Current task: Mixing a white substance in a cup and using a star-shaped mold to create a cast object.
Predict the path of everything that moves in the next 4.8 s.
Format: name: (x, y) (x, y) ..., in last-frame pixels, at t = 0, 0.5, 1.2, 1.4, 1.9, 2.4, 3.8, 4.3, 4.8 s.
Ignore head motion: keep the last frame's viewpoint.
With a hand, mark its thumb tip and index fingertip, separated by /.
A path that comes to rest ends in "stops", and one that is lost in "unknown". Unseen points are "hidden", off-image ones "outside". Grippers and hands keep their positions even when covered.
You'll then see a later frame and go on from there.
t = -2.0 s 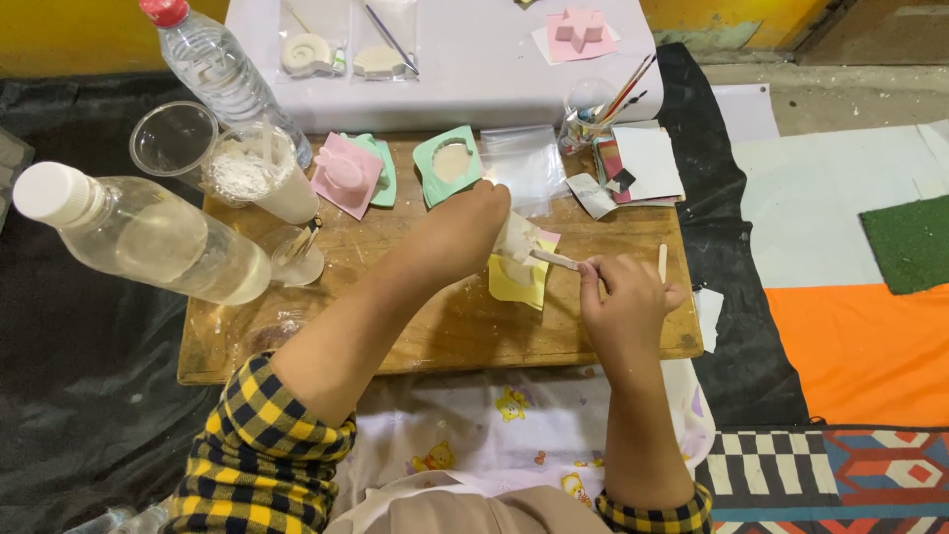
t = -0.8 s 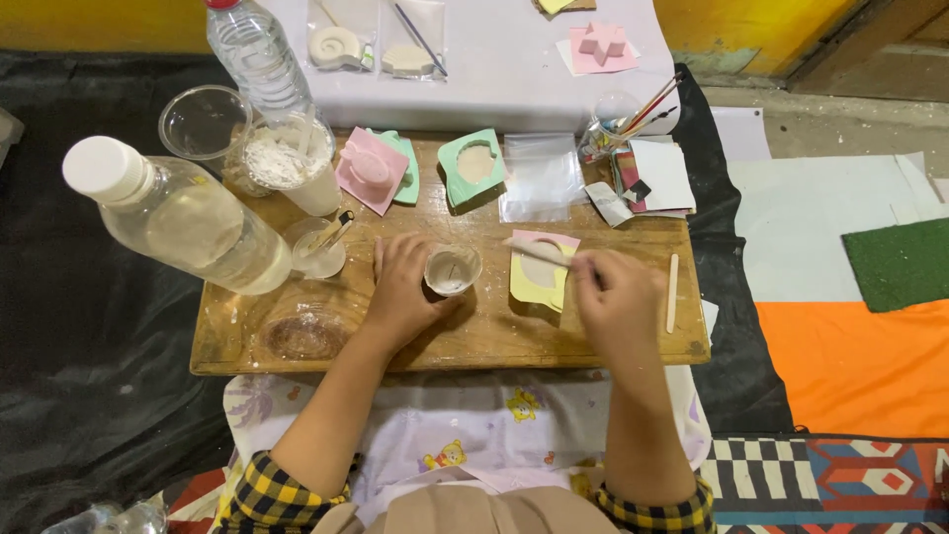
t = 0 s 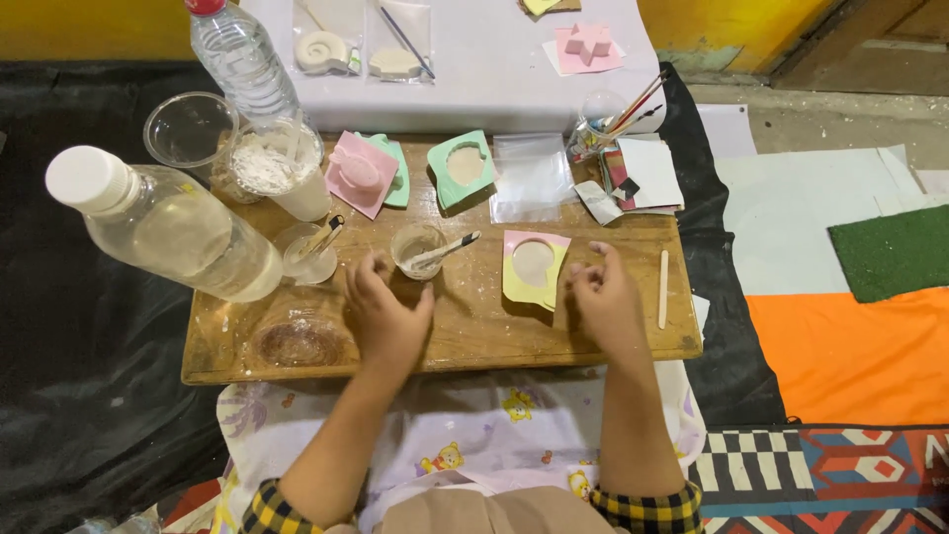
small clear plastic mixing cup: (418, 251) (418, 251) (418, 251) (418, 251) (418, 251) (418, 251) (356, 270) stops
yellow and pink round mold: (534, 267) (532, 269) (528, 272) (526, 272) (530, 259) (530, 234) (526, 238) (528, 237) (477, 235)
left hand: (424, 296)/(380, 257) (511, 328)/(484, 280) (508, 315)/(470, 268) (510, 318)/(475, 277) (507, 300)/(473, 261) (505, 276)/(477, 241) (383, 295)/(317, 266) (494, 309)/(464, 261) (467, 277)/(420, 243)
right hand: (569, 276)/(584, 252) (556, 282)/(570, 250) (555, 279)/(568, 254) (564, 262)/(561, 251) (566, 261)/(564, 249) (571, 253)/(568, 235) (605, 252)/(617, 236) (581, 232)/(566, 223) (523, 236)/(510, 221)

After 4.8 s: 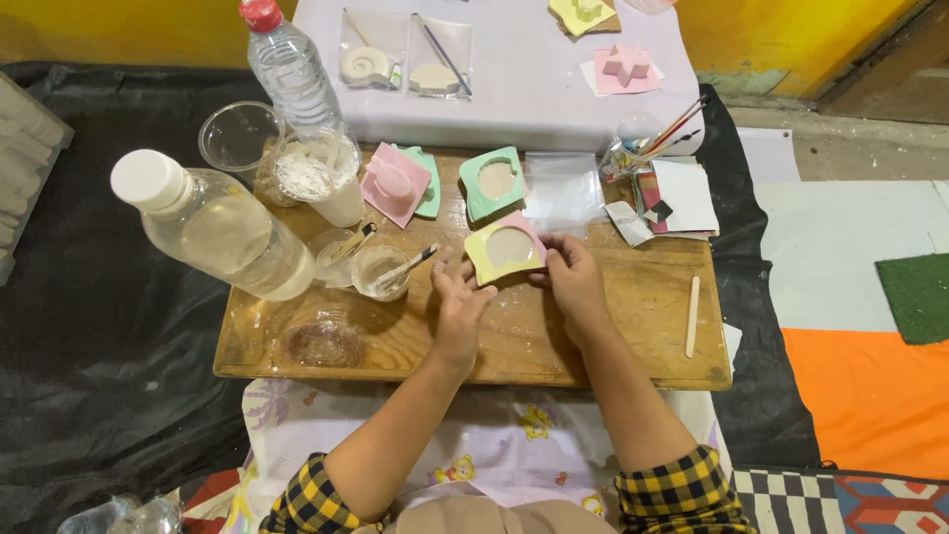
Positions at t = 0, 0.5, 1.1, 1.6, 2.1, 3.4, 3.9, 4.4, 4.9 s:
yellow and pink round mold: (506, 249) (469, 236) (458, 212) stops
pink star-shaped mold: (626, 68) (626, 68) (626, 68) (615, 74) (615, 73) (509, 228) (521, 249) (527, 247) (548, 258)
white paper square: (587, 76) (587, 76) (587, 76) (587, 76) (590, 74) (527, 190) (558, 217) (688, 196) (679, 188)
white plaster star: hidden hidden hidden hidden hidden hidden hidden (524, 247) (547, 256)
left hand: (493, 291)/(449, 254) (479, 281)/(434, 258) (567, 322)/(542, 322) (566, 331)/(557, 325) (563, 340)/(561, 326) (468, 218)/(531, 192) (514, 244)/(527, 206) (501, 254)/(514, 226) (534, 276)/(538, 224)
right hand: (552, 252)/(540, 237) (508, 253)/(507, 233) (598, 166)/(596, 168) (624, 60)/(639, 83) (635, 84)/(614, 88) (528, 218)/(522, 214) (598, 247)/(591, 238) (720, 164)/(708, 160) (629, 230)/(620, 245)

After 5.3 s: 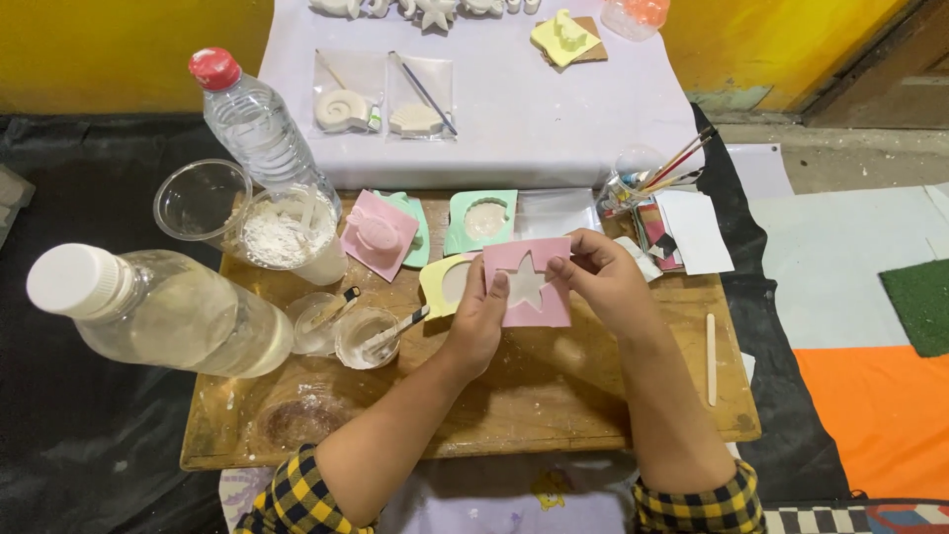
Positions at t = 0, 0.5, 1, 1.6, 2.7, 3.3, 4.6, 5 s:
pink star-shaped mold: (526, 283) (536, 289) (536, 288) (541, 259) (545, 272) (542, 278) (547, 292) (548, 302)
white plaster star: (523, 283) (530, 290) (531, 288) (539, 261) (543, 276) (542, 282) (547, 300) (539, 309)
left hand: (502, 278)/(518, 257) (503, 278)/(519, 281) (497, 269)/(509, 266) (510, 270)/(503, 268) (499, 271)/(496, 285) stops
right hand: (547, 260)/(548, 260) (561, 267)/(561, 272) (569, 260)/(562, 268) (569, 263)/(573, 267) (583, 261)/(593, 276) (581, 264)/(588, 278) (575, 273)/(590, 285) (559, 283)/(557, 281)

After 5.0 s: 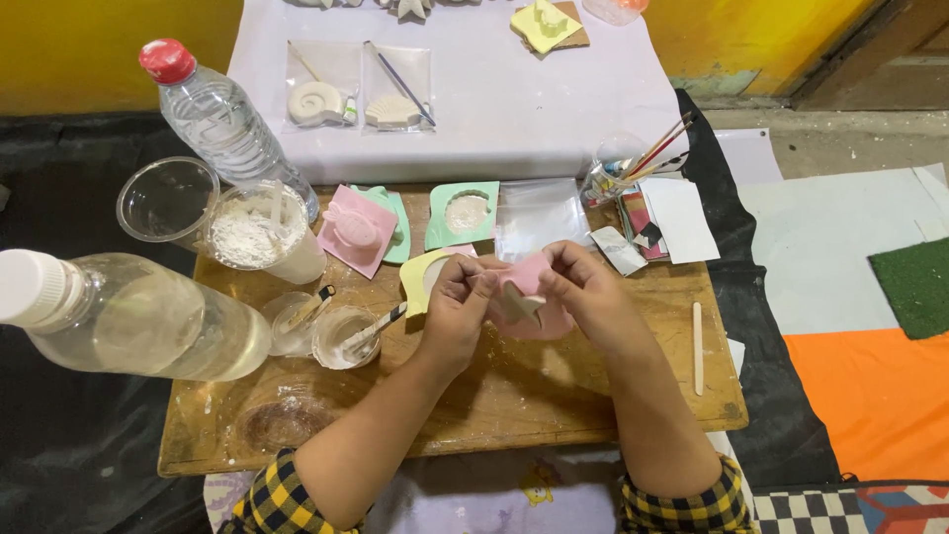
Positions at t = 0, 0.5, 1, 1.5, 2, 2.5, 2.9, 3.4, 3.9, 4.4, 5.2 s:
pink star-shaped mold: (528, 297) (521, 316) (527, 319) (543, 304) (543, 308) (543, 310) (571, 264) (528, 258) (520, 273) (550, 261) (592, 254)
white plaster star: (519, 304) (518, 319) (525, 322) (546, 307) (546, 311) (544, 314) (572, 268) (537, 282) (503, 295) (514, 283) (518, 281)
left hand: (488, 270)/(481, 282) (498, 274)/(491, 288) (498, 271)/(490, 285) (508, 282)/(502, 285) (504, 279)/(509, 284) (508, 274)/(516, 271) (543, 313)/(523, 253) (537, 315)/(514, 254) (532, 304)/(502, 263) (518, 291)/(505, 257) (524, 304)/(507, 261)
right hand: (539, 277)/(537, 275) (530, 280)/(539, 284) (539, 279)/(548, 284) (561, 261)/(571, 271) (563, 263)/(574, 273) (557, 261)/(568, 270) (620, 237)/(628, 265) (539, 273)/(544, 283) (544, 283)/(548, 299) (567, 272)/(578, 266) (584, 271)/(620, 252)

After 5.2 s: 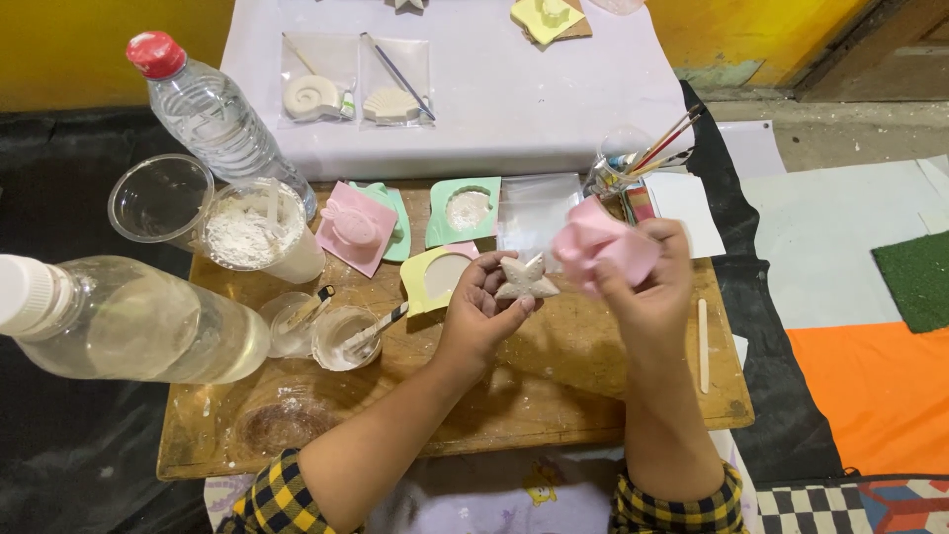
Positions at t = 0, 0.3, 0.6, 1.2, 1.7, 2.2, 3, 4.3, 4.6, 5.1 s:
pink star-shaped mold: (602, 249) (615, 231) (600, 254) (587, 270) (587, 268) (589, 263) (646, 212) (358, 192) stops
white plaster star: (525, 277) (523, 274) (533, 289) (524, 295) (525, 287) (533, 296) (528, 277) (545, 296) (539, 287) (534, 276)
left hand: (532, 301)/(513, 257) (525, 292)/(512, 253) (536, 304)/(529, 264) (514, 301)/(533, 266) (513, 291)/(531, 263) (529, 305)/(538, 271) (515, 284)/(520, 257) (540, 306)/(544, 259) (531, 300)/(532, 255) (524, 301)/(526, 248)
right hand: (594, 267)/(630, 248) (611, 237)/(654, 207) (600, 271)/(640, 206) (609, 266)/(621, 215) (598, 263)/(625, 217) (590, 273)/(624, 223) (654, 214)/(673, 222) (648, 209)/(634, 192) (639, 267)/(652, 256) (648, 270)/(635, 251)

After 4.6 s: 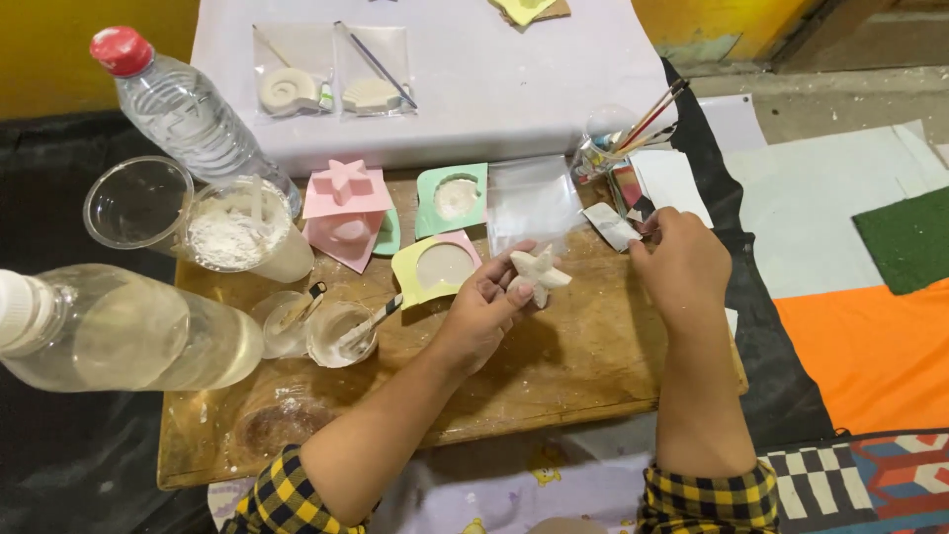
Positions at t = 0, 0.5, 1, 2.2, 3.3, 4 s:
small dark sandpaper piece: (644, 209) (648, 205) (646, 210) (563, 243) (553, 252) (552, 251)
right hand: (637, 247)/(649, 235) (646, 249)/(632, 231) (639, 220)/(654, 212) (560, 239)/(567, 233) (544, 251)/(555, 242) (545, 254)/(558, 246)

